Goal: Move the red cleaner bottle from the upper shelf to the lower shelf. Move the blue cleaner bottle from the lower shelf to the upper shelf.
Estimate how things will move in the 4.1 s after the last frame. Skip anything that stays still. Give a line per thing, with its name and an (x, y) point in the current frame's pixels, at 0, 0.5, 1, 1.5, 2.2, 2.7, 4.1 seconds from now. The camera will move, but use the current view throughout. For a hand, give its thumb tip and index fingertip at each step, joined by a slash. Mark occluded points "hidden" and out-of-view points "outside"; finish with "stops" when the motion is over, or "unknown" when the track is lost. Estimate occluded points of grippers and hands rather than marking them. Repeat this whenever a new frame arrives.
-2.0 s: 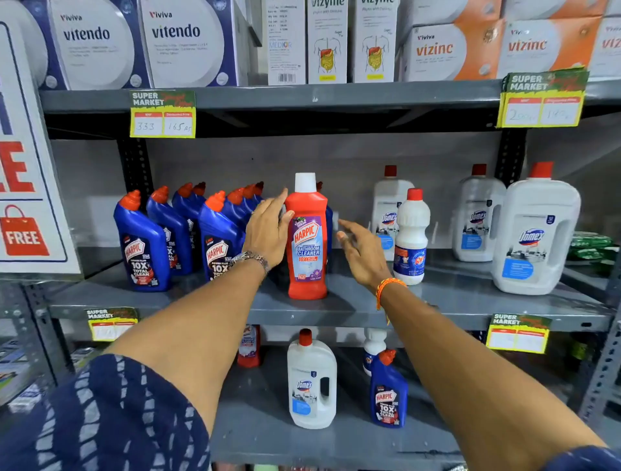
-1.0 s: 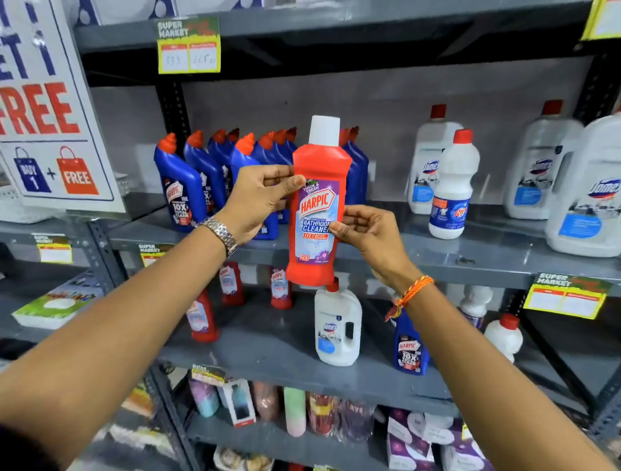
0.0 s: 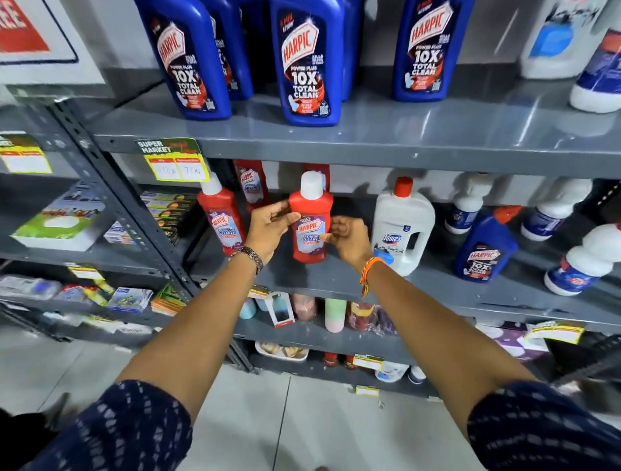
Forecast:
blue Harpic cleaner bottle: (486, 248) (486, 248) (486, 248) (486, 248) (486, 248) (487, 254) (446, 42)
left hand: (296, 219)/(295, 209) (289, 220)/(290, 211) (284, 222)/(286, 209) (320, 264)/(310, 246) (461, 251)/(456, 241) (466, 253)/(466, 245) (418, 16)/(411, 6)
right hand: (325, 240)/(325, 231) (317, 242)/(318, 236) (313, 240)/(316, 232) (380, 286)/(374, 266) (518, 281)/(528, 262) (504, 270)/(505, 252) (482, 45)/(482, 15)

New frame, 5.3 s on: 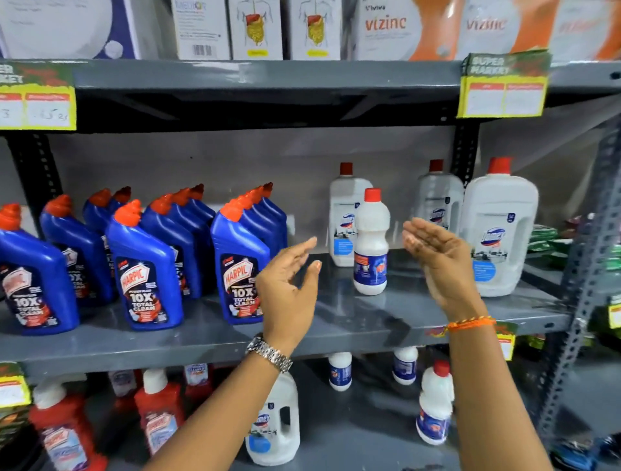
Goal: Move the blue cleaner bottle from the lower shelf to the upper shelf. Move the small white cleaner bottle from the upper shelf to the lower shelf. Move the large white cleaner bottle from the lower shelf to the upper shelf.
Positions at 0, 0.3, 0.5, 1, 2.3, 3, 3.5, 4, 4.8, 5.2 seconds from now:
small white bottle with red cap: (371, 245) (371, 245) (371, 244) (371, 244) (377, 431) (359, 403) (363, 405) stops
large white Domex cleaner bottle: (274, 418) (274, 418) (274, 418) (274, 418) (274, 418) (274, 418) (274, 418) (274, 418) (274, 423) (317, 366)
left hand: (321, 266)/(317, 241) (368, 275)/(348, 246) (373, 277)/(358, 242) (375, 285)/(359, 240) outside/(359, 427) (358, 446)/(346, 405) (350, 457)/(339, 418) (241, 435)/(233, 419) (253, 443)/(243, 418) (287, 374)/(276, 349)
right hand: (406, 243)/(408, 224) (397, 231)/(400, 213) (386, 237)/(384, 217) (378, 234)/(382, 210) (384, 439)/(384, 390) (364, 414)/(367, 377) (364, 417)/(373, 375) (304, 445)/(312, 416) (307, 435)/(299, 415) (355, 374)/(344, 354)

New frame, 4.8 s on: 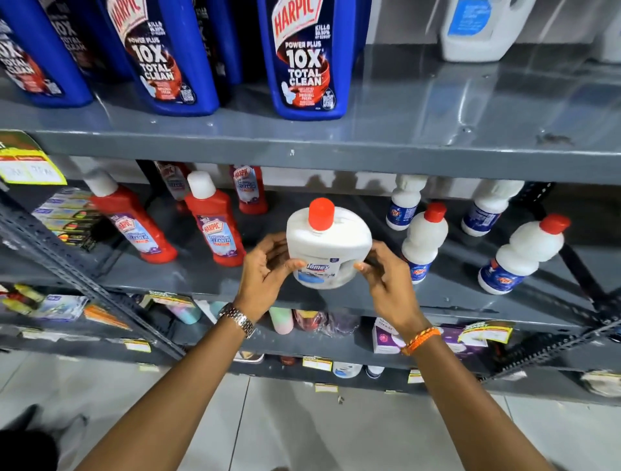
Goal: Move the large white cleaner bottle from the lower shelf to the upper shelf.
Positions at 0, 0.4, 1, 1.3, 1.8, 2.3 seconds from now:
large white Domex cleaner bottle: (327, 246) (411, 181) outside outside outside outside
left hand: (303, 260)/(293, 236) (369, 183)/(354, 144) outside outside outside outside
right hand: (362, 262)/(356, 243) (466, 204)/(458, 172) outside outside outside outside

